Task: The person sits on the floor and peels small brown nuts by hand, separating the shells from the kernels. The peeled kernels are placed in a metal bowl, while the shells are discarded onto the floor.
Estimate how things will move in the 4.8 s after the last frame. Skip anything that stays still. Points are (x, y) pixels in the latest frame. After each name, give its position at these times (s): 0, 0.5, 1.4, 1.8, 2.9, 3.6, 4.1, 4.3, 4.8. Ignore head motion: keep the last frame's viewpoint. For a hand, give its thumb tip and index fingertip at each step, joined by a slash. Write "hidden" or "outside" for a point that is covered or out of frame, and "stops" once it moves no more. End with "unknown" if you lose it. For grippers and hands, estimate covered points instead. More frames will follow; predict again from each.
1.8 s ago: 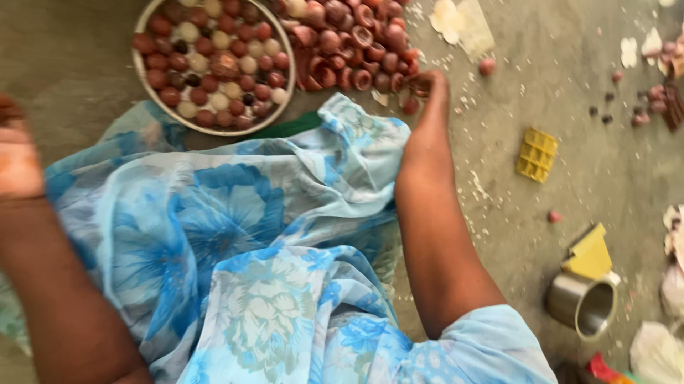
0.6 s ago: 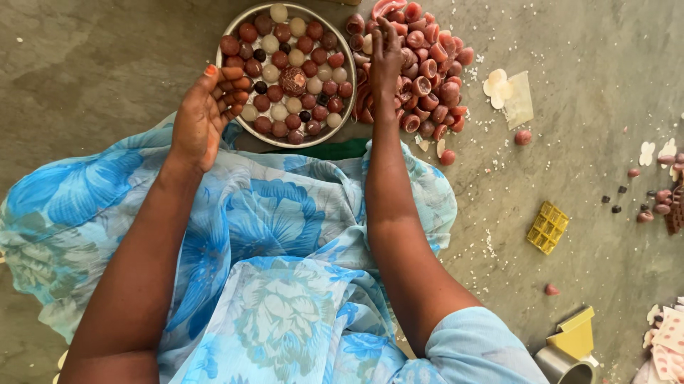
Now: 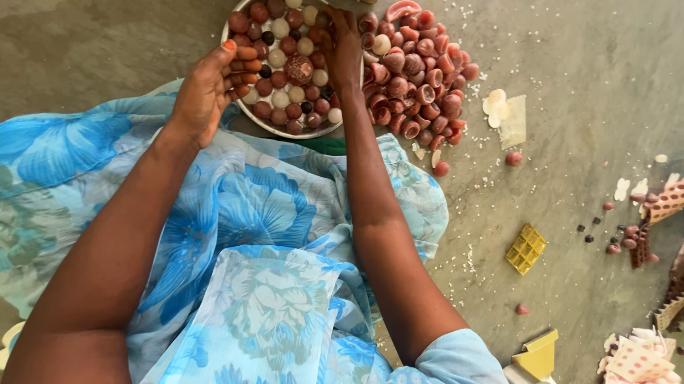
dark brown dome-shaped piece: (323, 19) (306, 25) (303, 29) (273, 31) (278, 37) stops
left hand: (225, 47)/(254, 56) (226, 49)/(256, 56) (224, 48)/(251, 57) (209, 40)/(238, 46) (217, 42)/(240, 47) (283, 155)/(277, 143) (302, 153)/(297, 132) (311, 170)/(312, 159) (295, 171)/(288, 166)
right hand: (323, 34)/(325, 5) (313, 36)/(310, 9) (307, 39)/(306, 15) (285, 41)/(280, 17) (336, 73)/(331, 50) (418, 101)/(424, 92) (445, 106)/(445, 95) (442, 82)/(436, 81) (524, 99)/(502, 106)

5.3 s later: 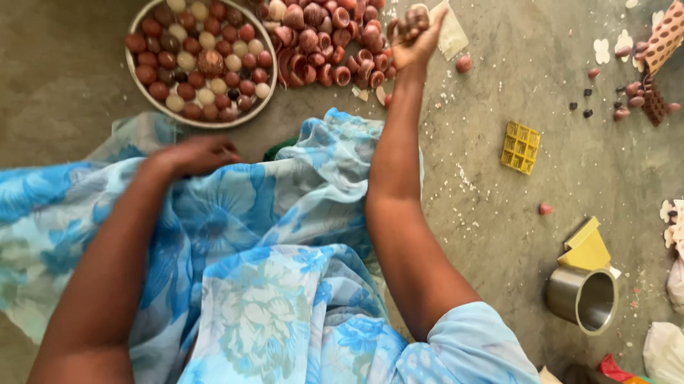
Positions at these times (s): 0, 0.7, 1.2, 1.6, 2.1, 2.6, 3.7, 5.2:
left hand: (234, 161)/(232, 155) (87, 51)/(95, 48) (105, 63)/(115, 59) (105, 67)/(117, 63) (107, 74)/(114, 67) (153, 106)/(146, 90) (151, 99)/(148, 85) (178, 121)/(175, 85)
right hand: (451, 7)/(423, 29) outside/(425, 15) (390, 44)/(395, 46) (368, 21)/(371, 22) outside/(327, 20) (267, 54)/(263, 50) (238, 80)/(232, 63) (196, 112)/(180, 97)

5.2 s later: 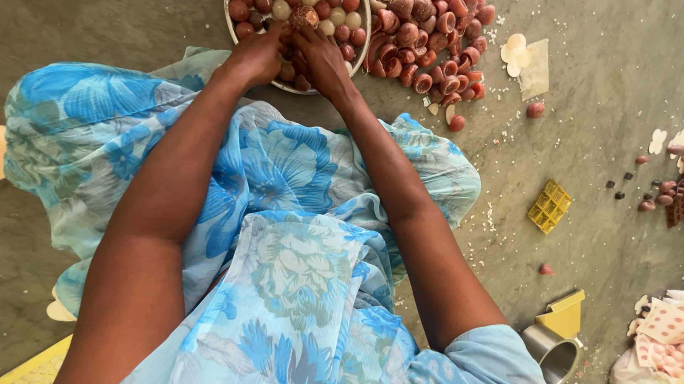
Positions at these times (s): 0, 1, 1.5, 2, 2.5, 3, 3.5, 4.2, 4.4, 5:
left hand: (270, 57)/(281, 19) (300, 14)/(301, 9) (273, 4)/(311, 33) outside outside/(283, 2) outside outside/(307, 15) outside/(309, 14) outside/(312, 17) outside/(309, 18)
right hand: (295, 56)/(287, 35) (327, 49)/(315, 25) (411, 26)/(417, 13) (472, 32)/(466, 33) (479, 20)/(476, 18) (399, 5)/outside (460, 32)/(459, 27) (411, 6)/outside outside outside

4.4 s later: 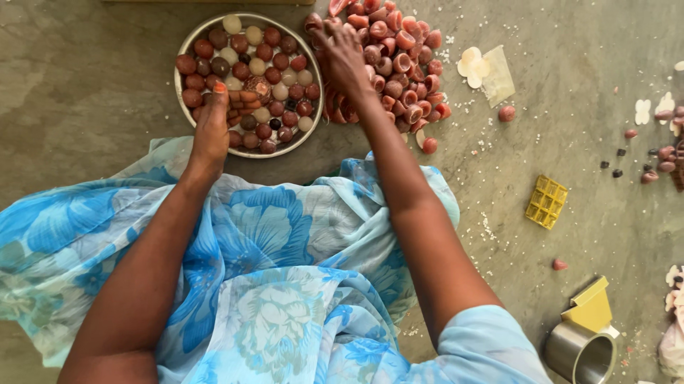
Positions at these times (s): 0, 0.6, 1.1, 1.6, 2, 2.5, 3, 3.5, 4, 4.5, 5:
left hand: (217, 87)/(250, 97) (219, 89)/(249, 98) (160, 57)/(189, 53) (203, 80)/(184, 62) (241, 106)/(252, 133) (220, 89)/(238, 96) (221, 87)/(232, 75) (209, 81)/(225, 71) (203, 81)/(222, 73) (293, 126)/(301, 102) (243, 108)/(226, 95)
right hand: (323, 50)/(319, 27) (326, 35)/(330, 23) (355, 15)/(343, 25) (324, 37)/(320, 42) (325, 44)/(322, 38) (318, 55)/(315, 50) (316, 53)/(308, 45) (300, 47)/(301, 41) (296, 50)/(297, 41) (258, 118)/(250, 102) (262, 72)/(244, 27)

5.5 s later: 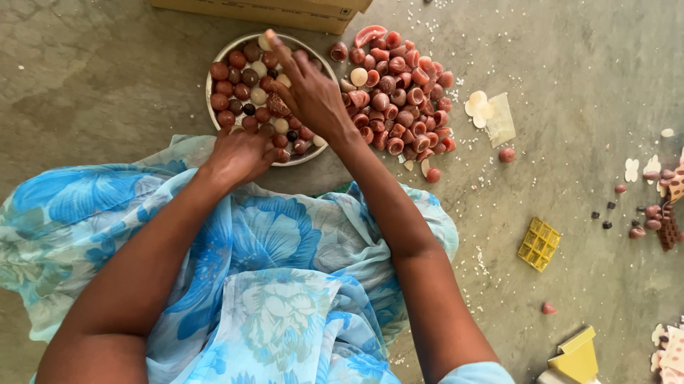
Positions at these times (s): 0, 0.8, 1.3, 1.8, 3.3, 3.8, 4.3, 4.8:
brown dome-shaped piece: hidden hidden hidden (280, 57) (318, 75) stops
left hand: (275, 152)/(269, 136) (276, 150)/(262, 112) (276, 150)/(253, 97) (274, 155)/(262, 110) (258, 128)/(221, 80) (305, 139)/(301, 115) (256, 135)/(229, 103) (260, 144)/(235, 91)
right hand: (275, 87)/(279, 45) (286, 81)/(292, 40) (294, 83)/(289, 48) (294, 86)/(282, 47) (297, 112)/(279, 76) (269, 151)/(262, 141) (310, 103)/(309, 83) (300, 113)/(305, 67)

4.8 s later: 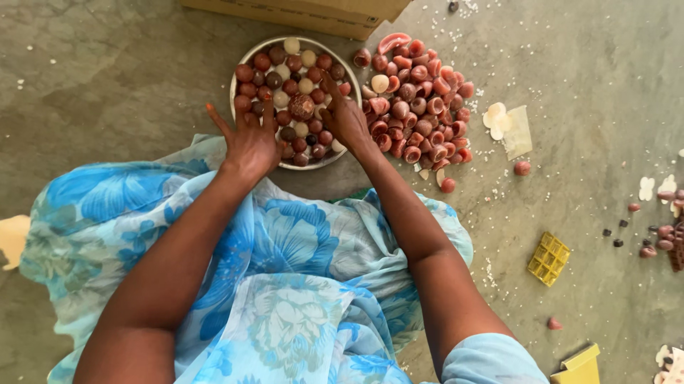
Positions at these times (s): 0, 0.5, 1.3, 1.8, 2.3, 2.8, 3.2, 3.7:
brown dome-shaped piece: (337, 71) (337, 71) (337, 71) (337, 71) (337, 71) (327, 64) (318, 59) (295, 74)
left hand: (283, 139)/(263, 87) (281, 103)/(278, 107) (264, 95)/(268, 93) (224, 63)/(221, 67) (282, 95)/(296, 93) (301, 106)/(300, 107) (266, 79)/(268, 86) (262, 84)/(260, 85)
right hand: (322, 111)/(330, 67) (330, 95)/(328, 83) (335, 66)/(338, 39) (271, 134)/(255, 114) (291, 120)/(289, 83) (327, 77)/(310, 61) (315, 70)/(312, 47) (296, 73)/(289, 63)

